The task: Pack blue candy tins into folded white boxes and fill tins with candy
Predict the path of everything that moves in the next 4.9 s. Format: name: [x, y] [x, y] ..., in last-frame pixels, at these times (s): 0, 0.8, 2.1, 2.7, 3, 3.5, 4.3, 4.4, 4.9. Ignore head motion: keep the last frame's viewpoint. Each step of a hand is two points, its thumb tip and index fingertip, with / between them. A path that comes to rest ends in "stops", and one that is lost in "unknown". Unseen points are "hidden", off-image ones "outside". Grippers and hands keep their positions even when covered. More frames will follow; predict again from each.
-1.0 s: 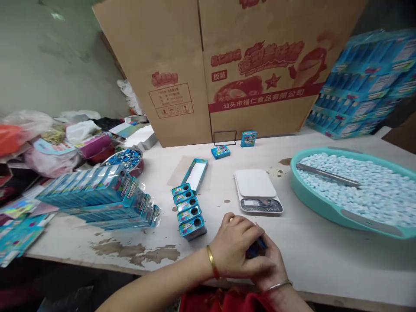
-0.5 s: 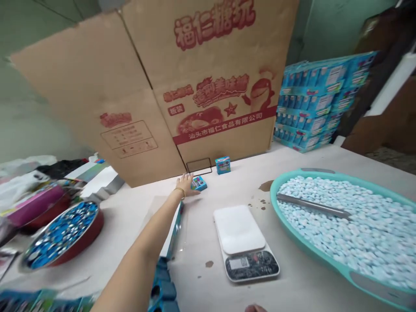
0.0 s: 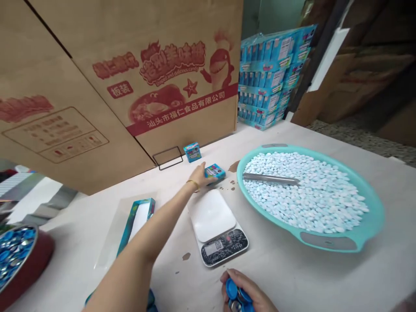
small blue candy box: [215, 172] [232, 178] stops
handful of round blue caps: [238, 297] outside outside outside outside outside outside outside outside
left hand: [215, 178]/[204, 161] outside [128, 310]/[132, 290] outside/[110, 311] [125, 305]/outside [130, 303]/outside outside outside outside
right hand: [231, 264]/[224, 276] outside [129, 309]/outside outside [142, 305]/outside [147, 297]/outside outside outside outside

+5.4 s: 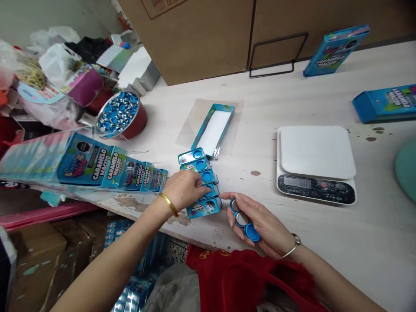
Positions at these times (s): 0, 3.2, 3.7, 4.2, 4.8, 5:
holographic sticker sheet: hidden [60, 166] [81, 190] outside outside [308, 277]
left hand: [208, 188]/[195, 192] [64, 167]/[65, 169] unknown

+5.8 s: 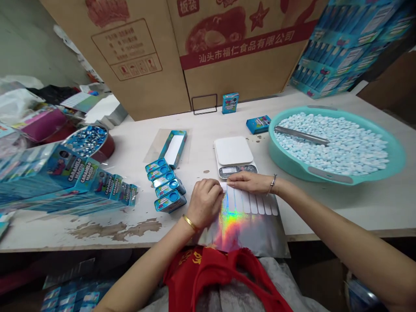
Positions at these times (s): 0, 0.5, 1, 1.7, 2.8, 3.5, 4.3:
holographic sticker sheet: [246, 220] [237, 210] [237, 210] [237, 210] [237, 215] [238, 211] [227, 211]
holographic sticker strip: hidden [183, 195] [166, 201] [170, 202] stops
holographic sticker strip: hidden hidden hidden hidden hidden [214, 201] [170, 188]
left hand: [224, 193]/[223, 196] [172, 198]/[170, 201] [161, 204]/[160, 208] [165, 206]/[156, 204] [215, 192]/[217, 192] [207, 199]/[205, 203] [164, 192]/[162, 195]
right hand: [226, 184]/[236, 191] [199, 195]/[195, 194] [175, 194]/[183, 201] [179, 196]/[185, 201] [229, 190]/[227, 190] [226, 189]/[221, 186] [179, 182]/[183, 189]

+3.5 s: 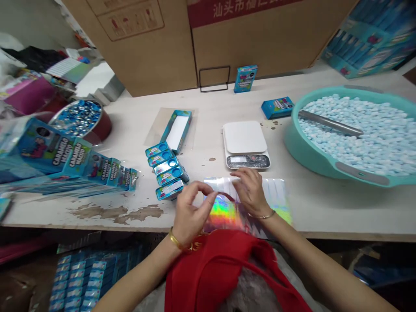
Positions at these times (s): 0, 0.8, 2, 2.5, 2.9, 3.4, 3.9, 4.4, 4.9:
holographic sticker sheet: [246, 204] [234, 204] [249, 206] [252, 206] [248, 204] stops
holographic sticker strip: [223, 195] [172, 176] stops
holographic sticker strip: hidden hidden hidden [220, 189] [190, 186] [162, 169] [166, 166] stops
left hand: [214, 192]/[211, 196] [165, 179]/[162, 183] [216, 182]/[218, 182] [219, 192]/[218, 196] [181, 184]/[177, 188] [153, 172]/[152, 176] [159, 170]/[159, 173] [162, 170]/[148, 161] [209, 186]/[216, 178]
right hand: [235, 180]/[228, 176] [181, 169]/[186, 177] [231, 183]/[222, 172] [231, 179]/[224, 172] [202, 183]/[204, 191] [172, 165]/[178, 171] [175, 160]/[181, 166] [188, 176]/[177, 171] [220, 179]/[219, 184]

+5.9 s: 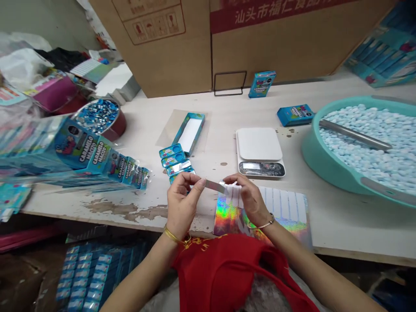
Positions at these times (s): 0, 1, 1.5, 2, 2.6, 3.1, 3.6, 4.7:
holographic sticker sheet: [263, 215] [256, 209] [265, 211] [262, 209] [256, 209] [256, 209] [256, 209] [261, 203]
holographic sticker strip: [214, 185] hidden hidden hidden [185, 171] [174, 159] [173, 161] [176, 155]
left hand: [204, 181]/[200, 183] [225, 185]/[226, 173] [226, 182]/[230, 181] [225, 195]/[226, 198] [177, 172]/[175, 176] [165, 163]/[165, 164] [169, 163]/[156, 154] [235, 202]/[229, 198]
right hand: [235, 187]/[224, 184] [257, 197]/[262, 192] [237, 179]/[236, 186] [237, 174]/[235, 180] [196, 167]/[202, 176] [183, 154]/[188, 160] [188, 161]/[181, 158] [234, 232]/[244, 177]

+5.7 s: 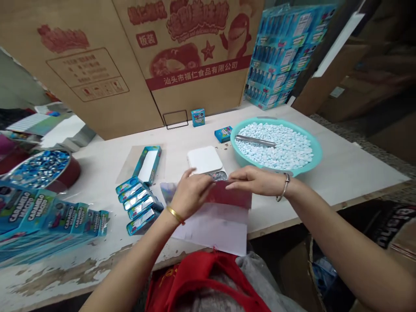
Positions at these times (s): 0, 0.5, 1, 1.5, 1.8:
holographic sticker sheet: [209, 211] [208, 201] [206, 203] [206, 208] [206, 208]
holographic sticker strip: hidden hidden hidden [189, 190] [149, 202]
left hand: [212, 185]/[213, 183] [224, 160]/[227, 160] [228, 168]/[228, 171] [176, 187]/[173, 191] [139, 202]/[136, 208]
right hand: [227, 186]/[236, 193] [230, 158]/[235, 172] [230, 158]/[233, 170] [215, 175]/[211, 172] [155, 198]/[163, 206]

